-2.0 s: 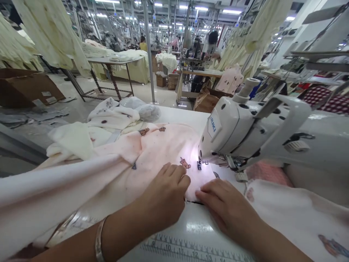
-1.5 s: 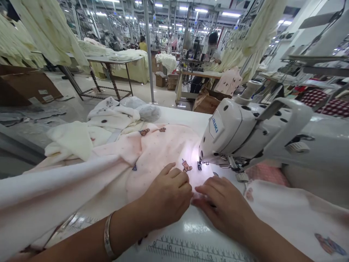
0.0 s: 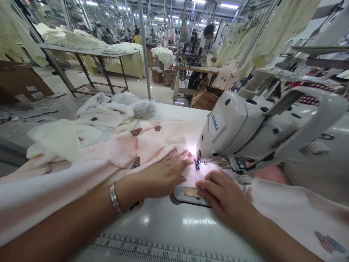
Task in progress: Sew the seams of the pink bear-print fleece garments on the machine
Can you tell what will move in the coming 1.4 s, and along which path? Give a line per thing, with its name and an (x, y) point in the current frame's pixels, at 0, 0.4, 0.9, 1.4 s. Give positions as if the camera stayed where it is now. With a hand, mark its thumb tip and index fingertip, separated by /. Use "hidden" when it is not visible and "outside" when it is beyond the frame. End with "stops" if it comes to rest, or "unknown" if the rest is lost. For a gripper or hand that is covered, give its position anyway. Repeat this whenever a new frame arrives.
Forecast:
left hand: (185, 175)/(194, 163) (194, 181)/(196, 172) (195, 180)/(193, 183) (198, 178)/(195, 184)
right hand: (202, 189)/(196, 186) (203, 188)/(197, 187) (206, 187)/(200, 189) (214, 178)/(209, 174)

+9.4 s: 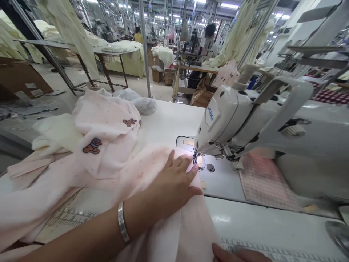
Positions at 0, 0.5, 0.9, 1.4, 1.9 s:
pink bear-print fleece garment: (131, 175) (133, 180) (130, 177) (138, 174) (130, 166)
left hand: (202, 189)/(199, 170) (198, 238)/(199, 201) (197, 226)/(198, 192) (186, 161)/(191, 145) (186, 167)/(181, 148)

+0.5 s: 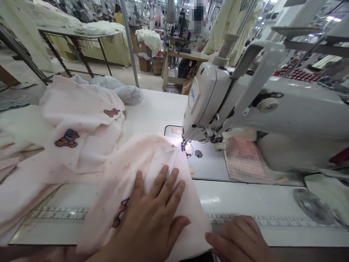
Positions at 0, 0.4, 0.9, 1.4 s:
pink bear-print fleece garment: (117, 171) (114, 168) (124, 165) (114, 157)
left hand: (184, 216)/(186, 184) (184, 206)/(185, 176) (173, 149)/(179, 133) (174, 154)/(168, 136)

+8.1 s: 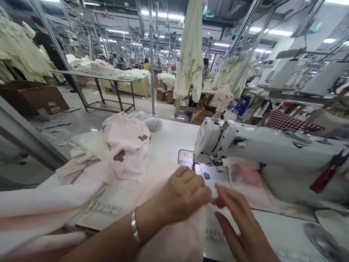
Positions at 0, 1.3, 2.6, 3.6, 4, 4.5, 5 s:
pink bear-print fleece garment: (139, 193) (137, 204) (134, 200) (131, 189) (131, 189) (133, 187) (129, 191)
left hand: (209, 192)/(204, 193) (171, 117)/(175, 116) (177, 181)/(180, 184) (190, 193)/(190, 196) (190, 195)/(189, 197) (189, 194)/(189, 195) (189, 204)/(188, 204)
right hand: (217, 219)/(206, 199) (192, 255)/(208, 196) (181, 214)/(174, 202) (187, 248)/(174, 239) (187, 261)/(186, 241) (196, 249)/(185, 254) (200, 249)/(188, 248)

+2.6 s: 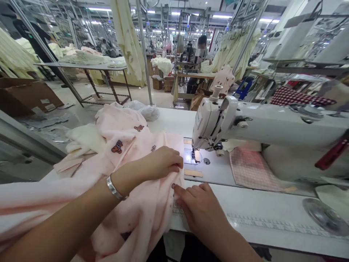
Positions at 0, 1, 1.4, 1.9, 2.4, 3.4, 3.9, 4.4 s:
pink bear-print fleece garment: (134, 189) (130, 179) (129, 179) (131, 177) (128, 180) (139, 160) (143, 151) (138, 156)
left hand: (177, 168)/(179, 171) (190, 179)/(190, 181) (190, 180)/(190, 182) (190, 179)/(190, 180) (190, 189)/(189, 189) (193, 169)/(195, 168) (189, 147)/(189, 151) (191, 180)/(198, 170)
right hand: (182, 198)/(174, 188) (189, 229)/(176, 222) (189, 241)/(187, 223) (197, 229)/(187, 234) (202, 229)/(190, 229) (195, 189)/(191, 186) (198, 165)/(193, 163) (134, 203)/(124, 180)

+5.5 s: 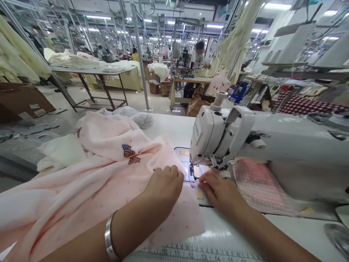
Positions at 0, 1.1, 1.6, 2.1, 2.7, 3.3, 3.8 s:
pink bear-print fleece garment: (120, 182) (125, 179) (126, 175) (125, 171) (136, 189) (136, 186) (141, 176)
left hand: (170, 186)/(177, 179) (187, 204)/(194, 192) (189, 197)/(194, 184) (172, 194)/(177, 179) (191, 204)/(193, 187) (189, 202)/(194, 190) (192, 188)/(193, 180)
right hand: (201, 183)/(198, 186) (202, 170)/(202, 173) (200, 166)/(201, 162) (197, 181)/(206, 182) (216, 177)/(210, 178) (206, 202)/(198, 182) (204, 185)/(202, 177)

